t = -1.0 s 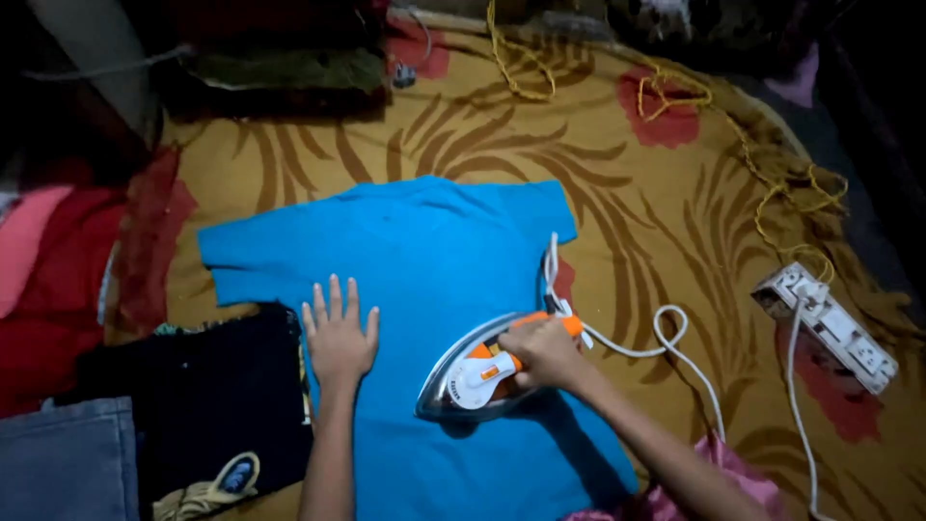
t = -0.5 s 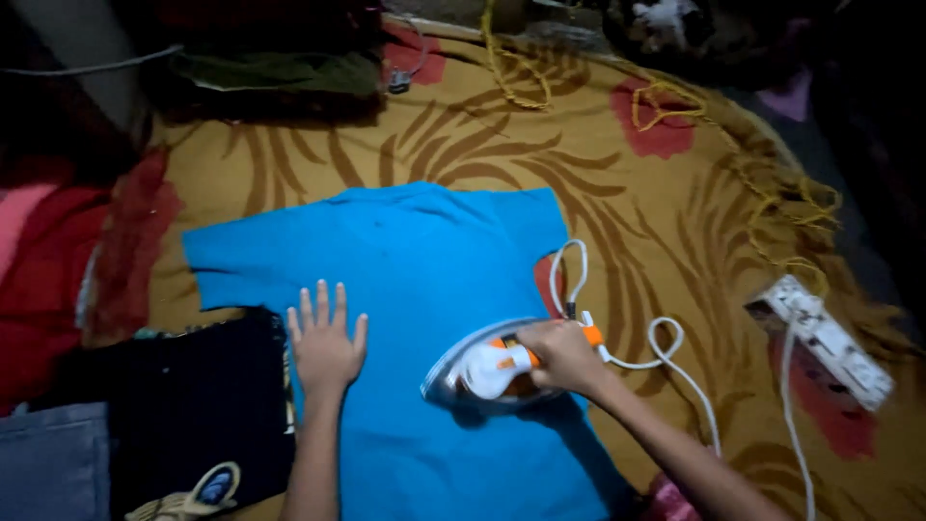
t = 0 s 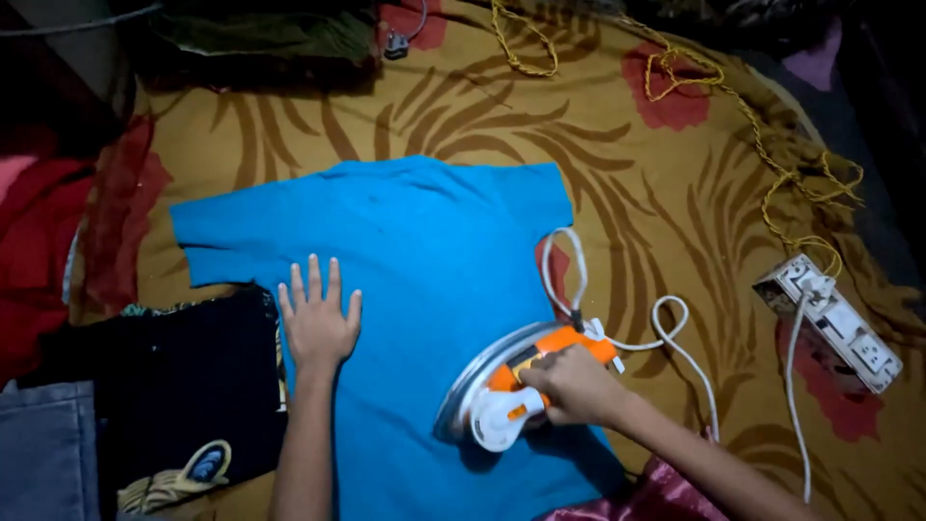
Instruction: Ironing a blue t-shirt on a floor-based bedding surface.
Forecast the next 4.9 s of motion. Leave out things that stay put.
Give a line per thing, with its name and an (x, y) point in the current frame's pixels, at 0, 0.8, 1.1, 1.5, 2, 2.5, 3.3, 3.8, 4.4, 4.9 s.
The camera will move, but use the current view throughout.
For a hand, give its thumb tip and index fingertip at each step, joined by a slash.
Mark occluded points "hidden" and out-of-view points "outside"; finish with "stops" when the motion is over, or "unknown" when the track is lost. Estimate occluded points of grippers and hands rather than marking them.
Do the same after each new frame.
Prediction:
orange and white iron: (521, 384) (529, 381) (520, 457) (513, 463) (481, 469) (413, 492) (397, 513) (497, 430) (572, 366) (648, 233)
left hand: (357, 296)/(332, 262) (427, 431)/(424, 391) (391, 411)/(373, 378) (396, 398)/(379, 361) (333, 419)/(356, 384) (348, 359)/(330, 337) (360, 366)/(349, 351) (377, 386)/(350, 352) (410, 384)/(390, 339) (415, 406)/(389, 347)
right hand: (530, 408)/(529, 384) (537, 360)/(530, 343) (531, 460)/(522, 435) (516, 458)/(519, 441) (487, 474)/(485, 449) (429, 491)/(410, 470) outside/(395, 505) unknown

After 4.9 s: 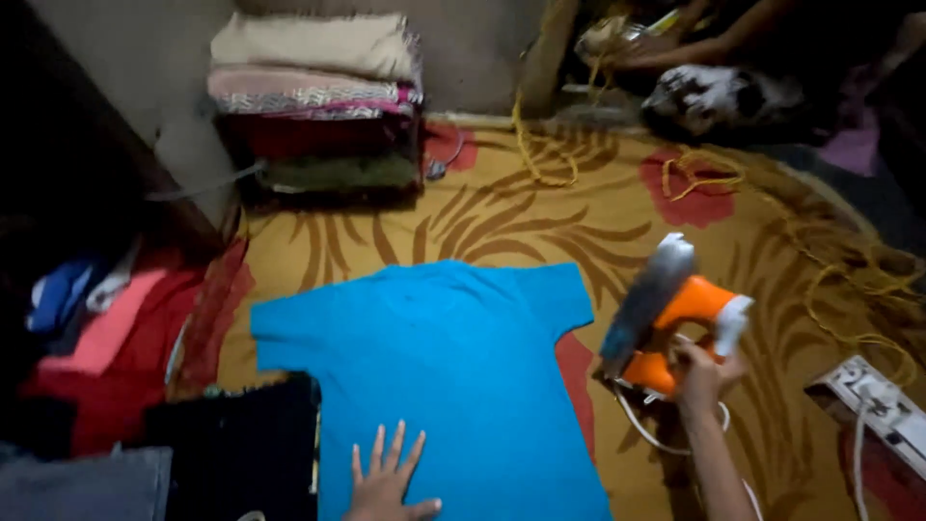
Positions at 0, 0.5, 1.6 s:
orange and white iron: (673, 321) (707, 368) (722, 373)
left hand: (441, 502)/(421, 438) (441, 506)/(420, 432) (459, 474)/(447, 428)
right hand: (684, 338)/(699, 333) (722, 399)/(713, 398) (567, 295)/(578, 303)

